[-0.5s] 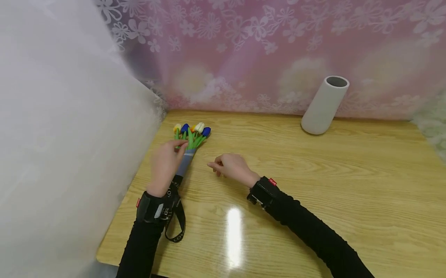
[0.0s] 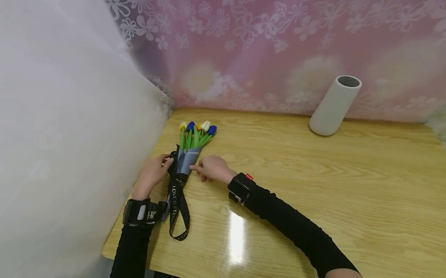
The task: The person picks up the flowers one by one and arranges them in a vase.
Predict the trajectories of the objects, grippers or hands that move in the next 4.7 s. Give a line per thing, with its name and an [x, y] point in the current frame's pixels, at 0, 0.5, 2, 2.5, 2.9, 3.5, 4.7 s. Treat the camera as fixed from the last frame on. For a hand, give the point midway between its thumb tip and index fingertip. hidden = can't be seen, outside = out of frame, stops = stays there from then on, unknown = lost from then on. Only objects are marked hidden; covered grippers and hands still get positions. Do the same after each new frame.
bunch of colorful tulips: [196, 136] [196, 137] [228, 136] [250, 136] [266, 135] [272, 132] [271, 132]
blue-gray wrapping cone: [184, 166] [188, 163] [225, 163] [247, 163] [264, 162] [272, 159] [271, 159]
black printed ribbon: [176, 182] [180, 179] [219, 178] [243, 179] [261, 179] [268, 175] [267, 173]
left hand: [175, 157] [184, 161] [221, 163] [243, 163] [260, 163] [267, 161] [270, 159]
right hand: [198, 173] [194, 177] [230, 173] [253, 173] [269, 172] [279, 171] [266, 192]

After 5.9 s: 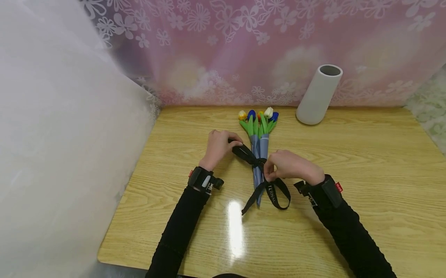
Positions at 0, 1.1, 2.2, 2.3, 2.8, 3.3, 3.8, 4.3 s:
black printed ribbon: [259, 163] [256, 159] [255, 152] [256, 152] [257, 156] [257, 157] [259, 156] [254, 153]
left hand: [245, 142] [208, 127] [200, 131] [201, 132] [227, 130] [251, 149] [248, 149] [234, 145]
right hand: [271, 179] [283, 174] [322, 155] [325, 154] [291, 149] [268, 163] [276, 162] [290, 160]

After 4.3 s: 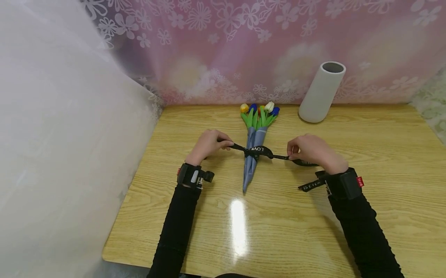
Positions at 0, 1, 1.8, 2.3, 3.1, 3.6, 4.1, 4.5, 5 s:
black printed ribbon: [256, 151] [263, 155] [263, 157] [263, 157] [264, 159] [262, 155] [259, 163] [261, 162] [260, 157]
left hand: [236, 144] [212, 125] [264, 157] [251, 156] [261, 154] [241, 150] [261, 152] [262, 158] [226, 139]
right hand: [292, 158] [306, 141] [269, 159] [282, 158] [272, 160] [287, 157] [263, 163] [270, 163] [293, 151]

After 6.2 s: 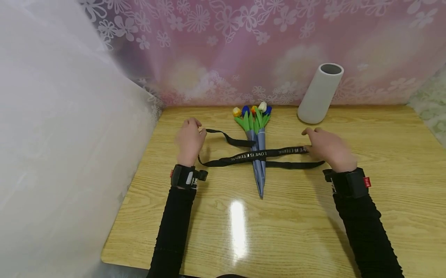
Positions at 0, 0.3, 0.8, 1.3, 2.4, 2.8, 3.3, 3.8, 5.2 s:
black printed ribbon: [258, 155] [259, 154] [258, 157] [258, 157] [261, 157] [259, 155] [262, 152] [267, 147] [253, 129]
left hand: [208, 128] [247, 147] [219, 149] [201, 146] [263, 151] [260, 151] [251, 152] [267, 145] [222, 120]
right hand: [304, 142] [267, 153] [308, 154] unknown

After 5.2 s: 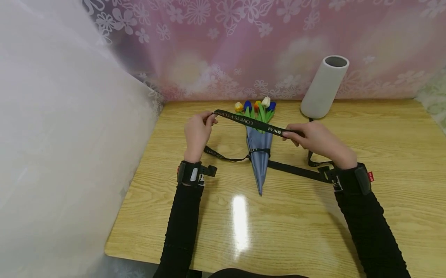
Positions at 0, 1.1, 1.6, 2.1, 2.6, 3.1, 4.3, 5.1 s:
black printed ribbon: [254, 124] [252, 152] [252, 152] [254, 146] [255, 150] [260, 134] [260, 138] [268, 155]
left hand: [223, 116] [174, 146] [236, 139] [253, 151] [263, 140] [257, 142] [259, 135] [263, 134]
right hand: [286, 138] [256, 152] [257, 150] [262, 144] [259, 142] [260, 138] [268, 133] [292, 124]

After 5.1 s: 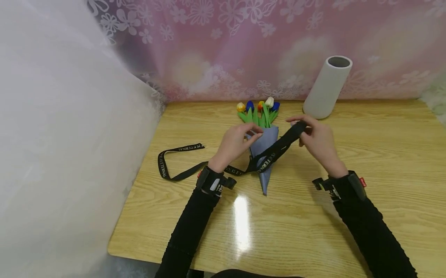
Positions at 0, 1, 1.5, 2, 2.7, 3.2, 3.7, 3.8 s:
black printed ribbon: [271, 155] [283, 163] stops
left hand: [265, 134] [266, 130] [268, 131] [274, 129] [270, 128] [269, 128] [266, 125] [266, 124]
right hand: [294, 124] [311, 136] [279, 132] [277, 128] [276, 125] [276, 124] [285, 123] [284, 121]

